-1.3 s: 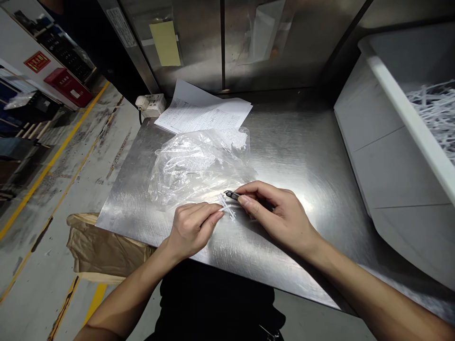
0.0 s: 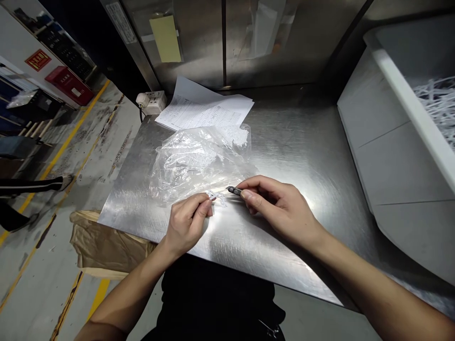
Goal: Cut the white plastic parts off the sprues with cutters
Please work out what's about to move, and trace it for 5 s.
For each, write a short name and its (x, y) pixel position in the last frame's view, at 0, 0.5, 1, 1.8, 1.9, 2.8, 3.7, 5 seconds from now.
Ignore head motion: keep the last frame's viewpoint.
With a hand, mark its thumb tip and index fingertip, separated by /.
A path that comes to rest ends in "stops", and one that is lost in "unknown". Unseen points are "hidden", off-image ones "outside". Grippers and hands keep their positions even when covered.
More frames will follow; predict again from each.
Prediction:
small black cutters: (235, 191) (230, 198) (230, 196) (231, 199) (231, 199) (237, 187) (227, 205) (227, 203)
left hand: (209, 201)/(215, 205) (207, 201)/(214, 201) (208, 197)/(214, 200) (207, 202)/(210, 215) (206, 202)/(210, 214) (204, 197)/(211, 195) stops
right hand: (239, 191)/(235, 192) (236, 198)/(231, 197) (234, 194)/(231, 200) (236, 202)/(231, 197) (238, 204)/(230, 198) (241, 190)/(236, 187) (234, 206)/(228, 203) (233, 209)/(225, 201)

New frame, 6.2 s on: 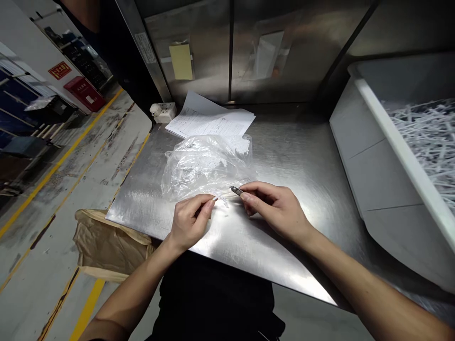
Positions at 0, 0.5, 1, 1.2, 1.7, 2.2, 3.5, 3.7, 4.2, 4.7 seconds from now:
small black cutters: (237, 191) (233, 187) (231, 179) (235, 177) (232, 179) (233, 182) (247, 182) (248, 183) (247, 186) (243, 181)
white plastic sprue: hidden hidden hidden hidden hidden (127, 267) outside outside (208, 238) (220, 196)
right hand: (240, 193)/(236, 194) (234, 191)/(233, 188) (232, 184)/(227, 180) (234, 180)/(230, 174) (232, 186)/(230, 181) (235, 188)/(233, 183) (246, 190)/(251, 182) (247, 191)/(252, 183) (245, 195)/(253, 186) (239, 183)/(243, 184)

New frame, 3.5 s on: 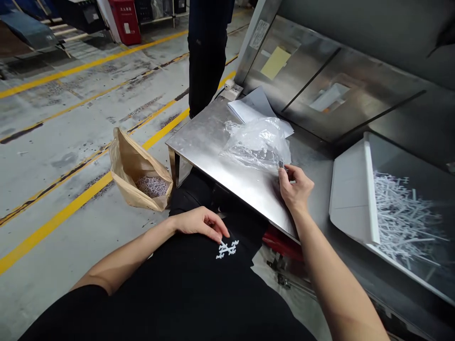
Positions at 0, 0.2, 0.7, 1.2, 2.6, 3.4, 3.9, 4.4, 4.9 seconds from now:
white plastic sprue: (227, 249) (235, 244) (252, 184) (266, 164) (271, 172) stops
left hand: (224, 243)/(228, 237) (229, 244)/(231, 241) (245, 187)/(247, 185) (261, 164)/(263, 166) (267, 168)/(271, 170) stops
right hand: (281, 169)/(281, 168) (284, 169)/(283, 168) (281, 171)/(282, 170) (285, 160)/(280, 165) (282, 168)/(278, 167) stops

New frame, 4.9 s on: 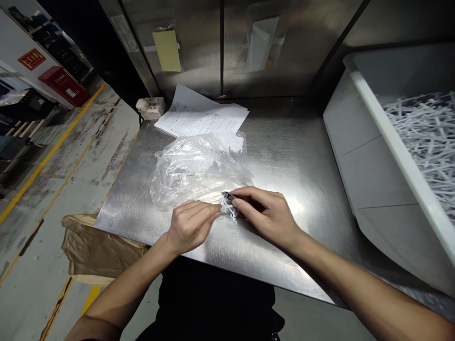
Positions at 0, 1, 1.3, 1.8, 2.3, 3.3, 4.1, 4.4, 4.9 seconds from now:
white plastic sprue: (228, 208) (227, 207) (226, 206) (224, 204) (225, 209) (220, 204) stops
left hand: (219, 211)/(224, 211) (217, 209)/(223, 210) (216, 209)/(223, 210) (215, 206)/(220, 207) (217, 208)/(221, 210) (210, 203)/(217, 205) (206, 201)/(212, 207) stops

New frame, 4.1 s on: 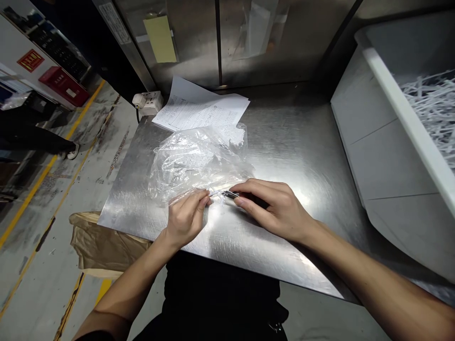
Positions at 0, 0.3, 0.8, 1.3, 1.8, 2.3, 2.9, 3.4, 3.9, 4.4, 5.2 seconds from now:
white plastic sprue: (217, 198) (217, 199) (217, 197) (217, 196) (221, 199) (227, 202) (228, 204) (226, 201) (215, 196) stops
left hand: (206, 196)/(212, 203) (206, 196)/(211, 203) (206, 196)/(211, 203) (206, 195)/(213, 198) (211, 200)/(217, 203) (215, 205)/(220, 210) (215, 205)/(221, 212) (214, 202)/(219, 207) (206, 196)/(211, 197) (206, 197)/(211, 199) (207, 197)/(213, 196)
right hand: (237, 198)/(230, 194) (236, 198)/(230, 195) (236, 196)/(228, 193) (234, 194)/(228, 193) (238, 188)/(233, 187) (236, 192)/(232, 190) (235, 194)/(229, 191) (237, 189)/(233, 189) (235, 202)/(231, 200) (233, 205)/(229, 202) (235, 194)/(230, 193)

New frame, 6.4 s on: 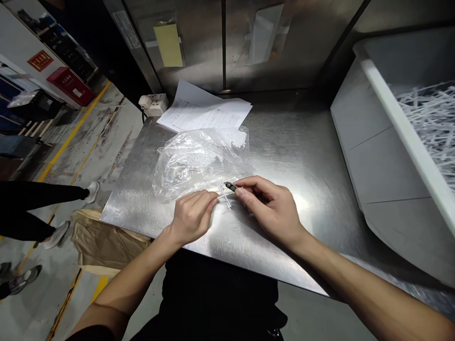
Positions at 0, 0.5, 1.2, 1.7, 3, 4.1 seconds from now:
small black cutters: (232, 188) (234, 191) (232, 194) (226, 200) (232, 187) (227, 198)
white plastic sprue: (225, 198) (218, 195) (212, 199) (212, 198) (216, 192) (216, 195)
left hand: (215, 199)/(221, 201) (207, 195)/(212, 201) (204, 189)/(205, 196) (202, 187)/(203, 194) (206, 192)/(211, 191) (207, 195)/(213, 194)
right hand: (236, 189)/(232, 188) (238, 193)/(234, 189) (237, 196)/(231, 192) (230, 202)/(225, 197) (235, 187)/(232, 190) (232, 199)/(226, 195)

